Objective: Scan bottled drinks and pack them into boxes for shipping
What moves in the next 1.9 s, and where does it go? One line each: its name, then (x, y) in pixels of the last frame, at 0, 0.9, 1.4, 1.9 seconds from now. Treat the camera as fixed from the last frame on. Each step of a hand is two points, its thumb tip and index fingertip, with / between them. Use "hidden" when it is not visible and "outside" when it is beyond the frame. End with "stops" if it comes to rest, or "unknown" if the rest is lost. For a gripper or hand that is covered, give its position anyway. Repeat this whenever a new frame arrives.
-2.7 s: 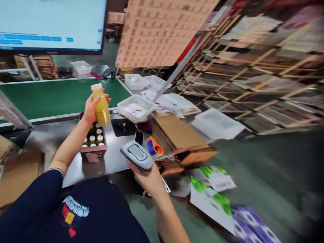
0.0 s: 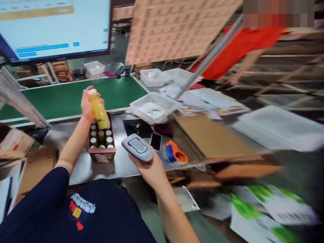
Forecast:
yellow juice bottle: (99, 109) (87, 129) (104, 132) (103, 140)
gray barcode scanner: (138, 148) (130, 148) (148, 154) (130, 160)
left hand: (84, 85)/(94, 85) (65, 107)/(83, 108) (109, 130)/(103, 126) (99, 139)/(96, 138)
right hand: (129, 152)/(133, 146) (124, 157)/(121, 145) (145, 159)/(146, 159) (134, 154)/(131, 148)

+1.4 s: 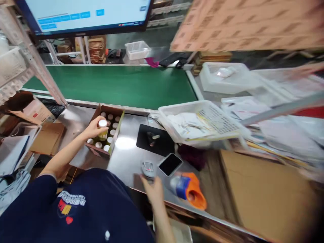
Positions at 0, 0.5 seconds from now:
yellow juice bottle: (103, 129) (103, 136)
gray barcode scanner: (148, 170) (127, 165)
left hand: (109, 129)/(105, 122) (98, 134)/(97, 131)
right hand: (142, 173)/(144, 173) (134, 161)/(134, 154)

